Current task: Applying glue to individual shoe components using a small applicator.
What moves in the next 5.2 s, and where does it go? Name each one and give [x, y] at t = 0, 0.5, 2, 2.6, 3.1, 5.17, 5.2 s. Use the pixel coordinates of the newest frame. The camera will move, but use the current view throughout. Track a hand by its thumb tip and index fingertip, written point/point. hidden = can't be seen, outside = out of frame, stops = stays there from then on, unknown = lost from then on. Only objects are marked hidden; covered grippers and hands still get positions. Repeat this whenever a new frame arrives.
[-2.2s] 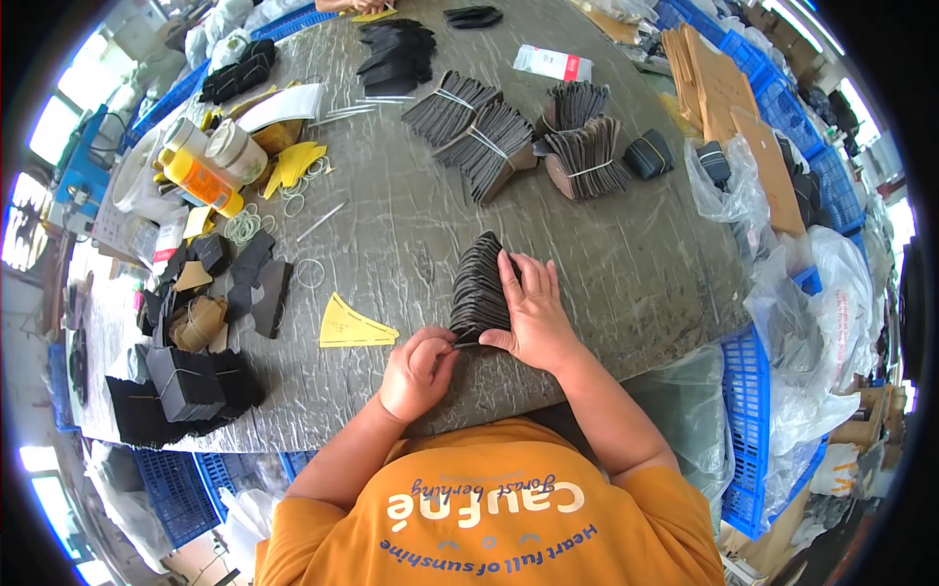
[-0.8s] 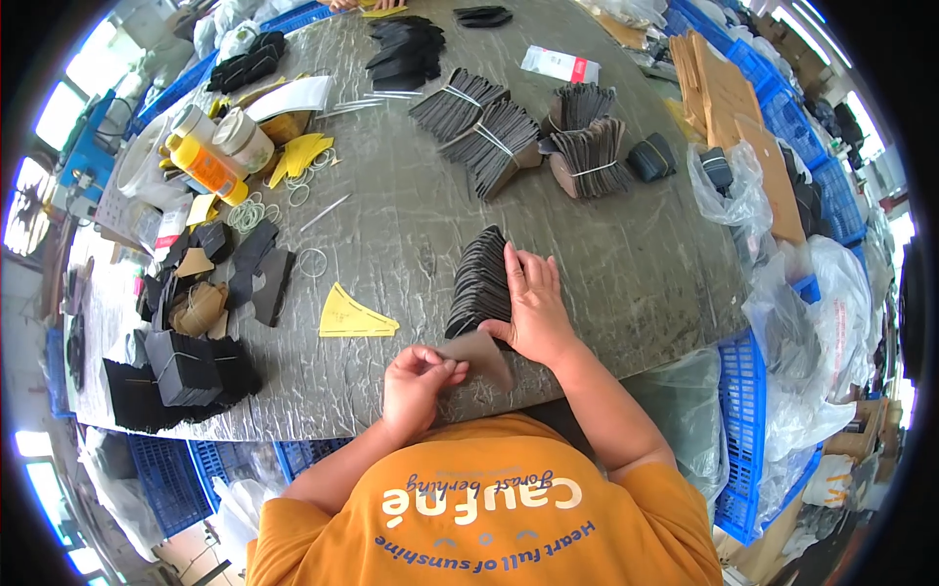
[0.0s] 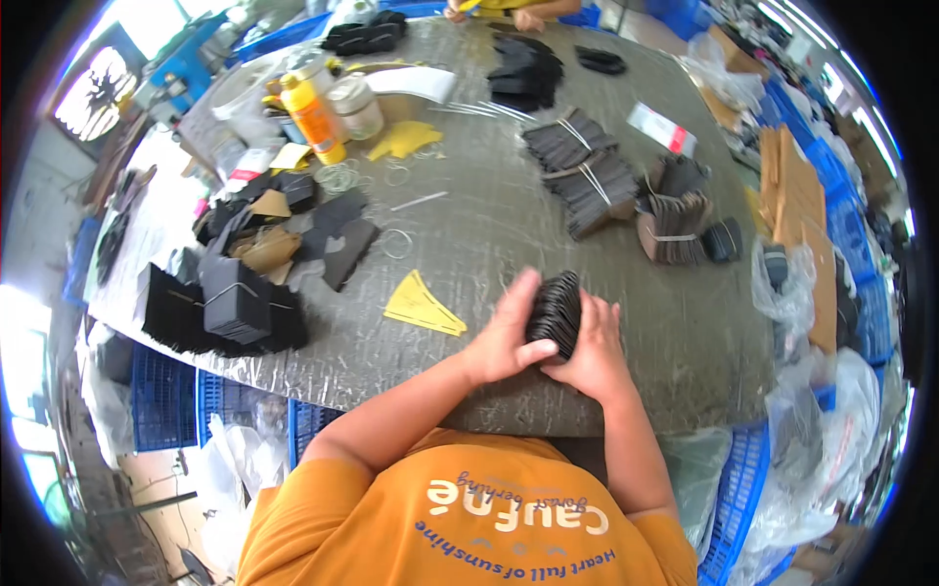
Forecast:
stack of dark shoe pieces with brown backs: [555, 315] [572, 302] [550, 375] [647, 304] [691, 308] [714, 338] [714, 338]
white rubber band: [395, 243] [395, 245] hidden [649, 306] [687, 317] [694, 324] [694, 324]
left hand: [551, 358]/[529, 277] [403, 264]/[395, 256] [564, 263]/[557, 276] [550, 285]/[573, 271] [597, 307]/[614, 260] [669, 412]/[688, 401] [669, 431]/[688, 419]
right hand: [544, 367]/[580, 290] [566, 353]/[589, 289] [542, 432]/[513, 344] [607, 324]/[647, 277] [636, 315]/[684, 291] [662, 368]/[676, 342] [657, 371]/[670, 343]

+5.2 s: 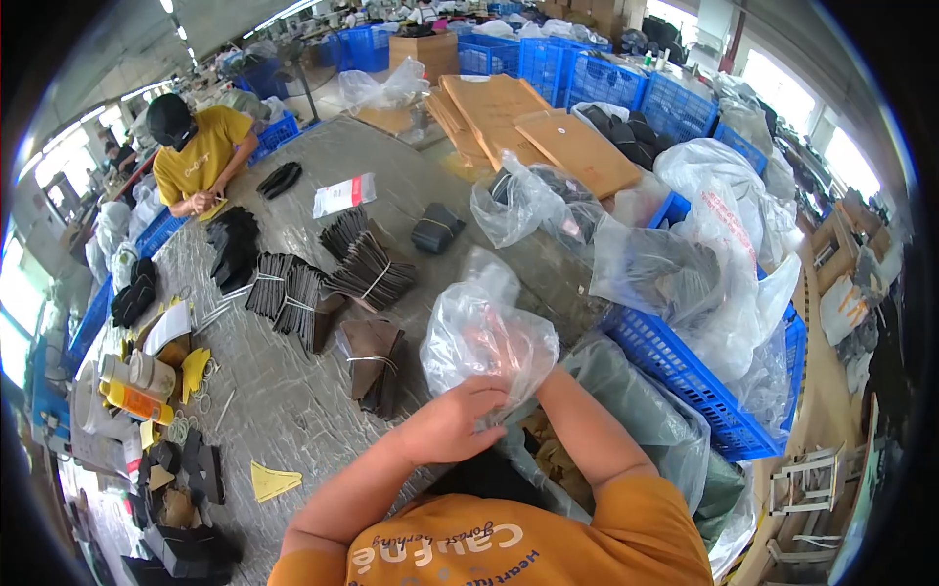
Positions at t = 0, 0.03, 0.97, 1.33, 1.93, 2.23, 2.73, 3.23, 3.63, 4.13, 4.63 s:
stack of dark shoe pieces with brown backs: [371, 363] [371, 363] [371, 363] [371, 363] [416, 374] [329, 408] [400, 435] [422, 398] [432, 307] [467, 257] [327, 228]
white rubber band: [370, 359] [370, 359] [370, 359] [370, 359] [414, 379] [325, 423] [387, 438] hidden hidden hidden hidden
clear plastic bag: [487, 334] [486, 334] [506, 359] [491, 367] [489, 341] [518, 268] [460, 329] [442, 367] [427, 325] [430, 341] [373, 223]
left hand: [479, 408]/[484, 386] [493, 420]/[499, 397] [448, 374]/[463, 367] [444, 333]/[437, 304] [436, 408]/[388, 353] [320, 442]/[332, 390] [388, 466]/[392, 394] [385, 357]/[414, 349] [418, 313]/[434, 303] [468, 273]/[462, 262] [413, 230]/[413, 211]
right hand: [479, 364]/[470, 336] [480, 369]/[468, 340] [669, 346]/[680, 337] [571, 366]/[572, 365] [503, 382]/[496, 367] [496, 334]/[502, 320] [462, 370]/[465, 355] [367, 474]/[349, 450] [417, 492]/[400, 470] [432, 513]/[431, 511] [423, 301]/[419, 306]

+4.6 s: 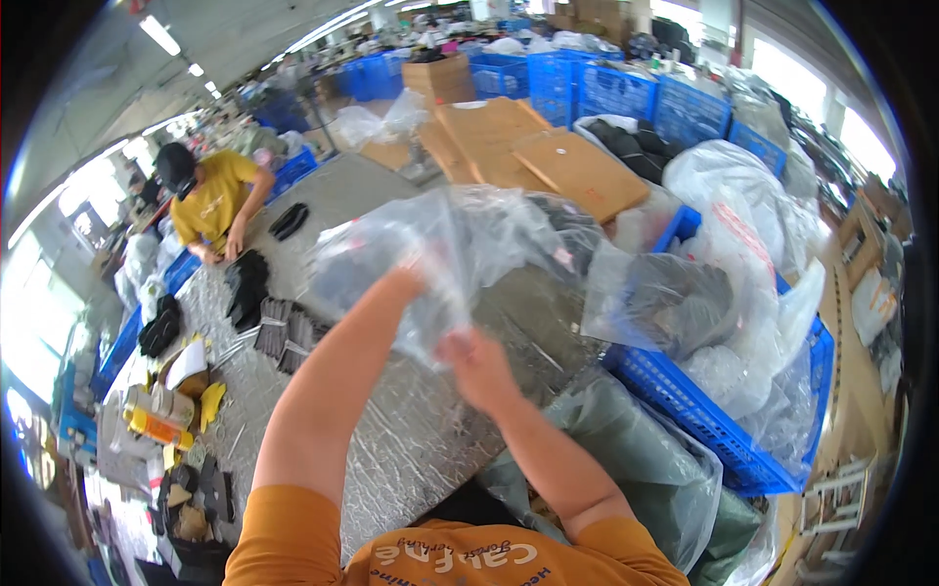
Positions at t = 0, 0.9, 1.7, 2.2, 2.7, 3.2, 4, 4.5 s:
clear plastic bag: [403, 267] [515, 237] stops
stack of dark shoe pieces with brown backs: [399, 317] [413, 320] [375, 462] [369, 480] [363, 471] [366, 425] [371, 436] [412, 432]
white rubber band: hidden hidden [395, 465] [323, 445] [276, 427] [250, 417] stops
left hand: [446, 272]/[448, 254] [375, 359]/[377, 344] [367, 479]/[358, 473] [355, 506]/[348, 503] [261, 424]/[267, 430] [293, 421]/[289, 399] [327, 442]/[343, 432] [333, 442]/[321, 437]
right hand: [445, 341]/[442, 345] [410, 333]/[447, 285] [414, 485]/[382, 430] [422, 504]/[359, 441] [404, 497]/[359, 434] [375, 440]/[375, 409] [402, 405]/[362, 412] [453, 396]/[426, 390]

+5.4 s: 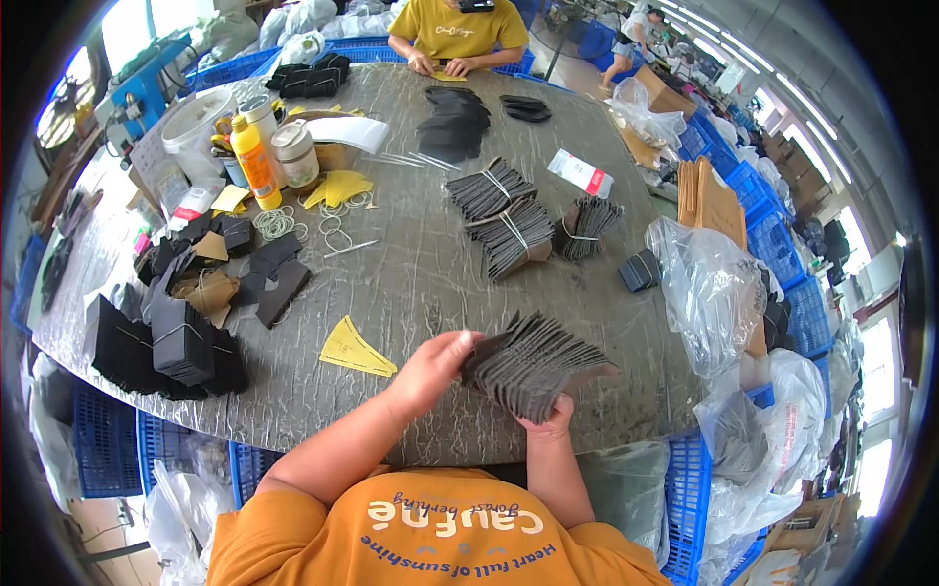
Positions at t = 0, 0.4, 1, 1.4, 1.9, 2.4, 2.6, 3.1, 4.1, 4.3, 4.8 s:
stack of dark shoe pieces with brown backs: [531, 366] [442, 413] [437, 371] [456, 354] [434, 312] [426, 286] [429, 287] [435, 301] stops
yellow slotted template: [351, 350] [351, 350] [351, 350] [351, 350] [351, 350] [351, 350] [367, 347] [314, 345] [300, 322] [302, 323] [307, 328]
thin silver applicator pen: [351, 248] [351, 248] [351, 248] [351, 248] [351, 248] [351, 248] [351, 248] [348, 251] [420, 371] [437, 373] [469, 388]
single black shoe piece: hidden hidden hidden hidden hidden hidden hidden [414, 354] [401, 379] [405, 388] [408, 401]
left hand: [465, 340]/[477, 343] [394, 325]/[467, 362] [396, 342]/[430, 334] [437, 362]/[436, 309] [417, 355]/[381, 293] [400, 331]/[389, 291] [358, 348]/[343, 307] [307, 354]/[303, 344] [294, 323]/[299, 320] [285, 320]/[290, 315] [282, 321]/[288, 317]
right hand: [554, 398]/[535, 349] [447, 430]/[445, 384] [464, 370]/[461, 325] [483, 359]/[468, 330] [442, 352]/[426, 271] [412, 337]/[435, 244] [404, 356]/[436, 269] [374, 265]/[372, 258] [423, 383]/[432, 374] [426, 387]/[428, 379] [449, 400]/[453, 386]

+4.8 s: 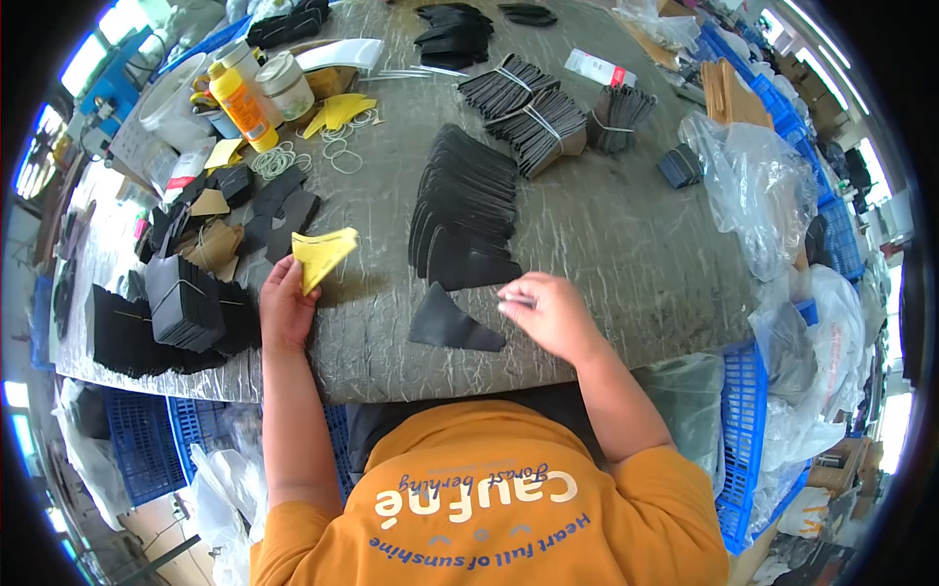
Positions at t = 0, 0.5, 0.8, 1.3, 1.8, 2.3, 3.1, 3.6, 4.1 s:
yellow slotted template: [320, 255] [433, 327] [451, 337] stops
thin silver applicator pen: [518, 299] [524, 348] [497, 361] [495, 363] [494, 365] [505, 335] [527, 337] [474, 321] [487, 335]
single black shoe piece: [449, 324] [461, 357] hidden hidden hidden hidden hidden hidden hidden
left hand: [296, 259]/[302, 253] [401, 323]/[392, 300] [421, 355]/[414, 330] [425, 375]/[424, 352] [421, 374]/[425, 354] [422, 374]/[425, 354] stops
right hand: [496, 317]/[498, 300] [497, 368]/[502, 329] [487, 371]/[488, 344] unknown

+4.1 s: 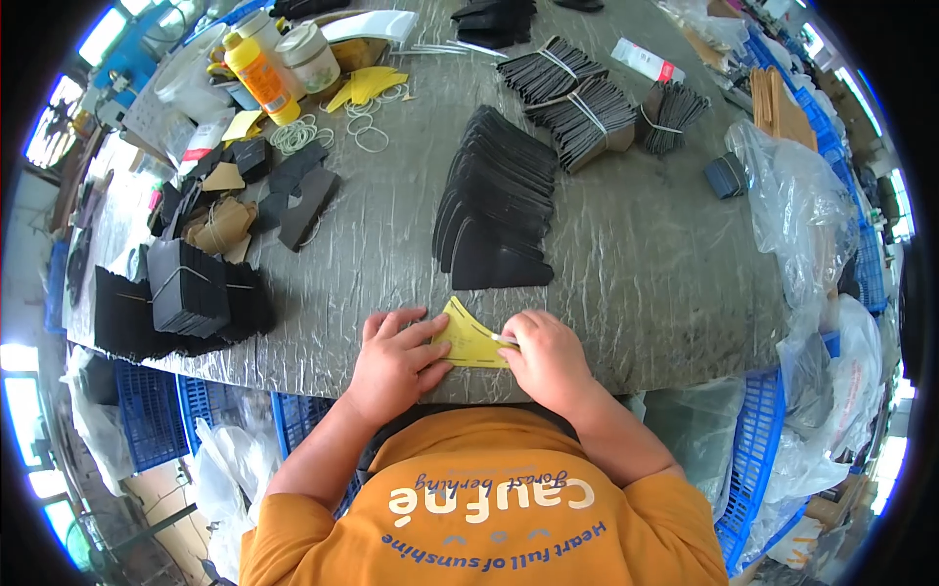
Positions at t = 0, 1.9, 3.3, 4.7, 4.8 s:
thin silver applicator pen: [505, 340] [485, 355] [532, 324] [516, 352] [516, 352]
left hand: [439, 369]/[441, 348] [458, 366]/[456, 312] [455, 361]/[464, 340] [459, 370]/[462, 353] [459, 369]/[462, 352]
right hand: [509, 349]/[511, 332] [469, 358]/[477, 355] [528, 336]/[533, 319] [506, 364]/[506, 330] [506, 364]/[506, 330]

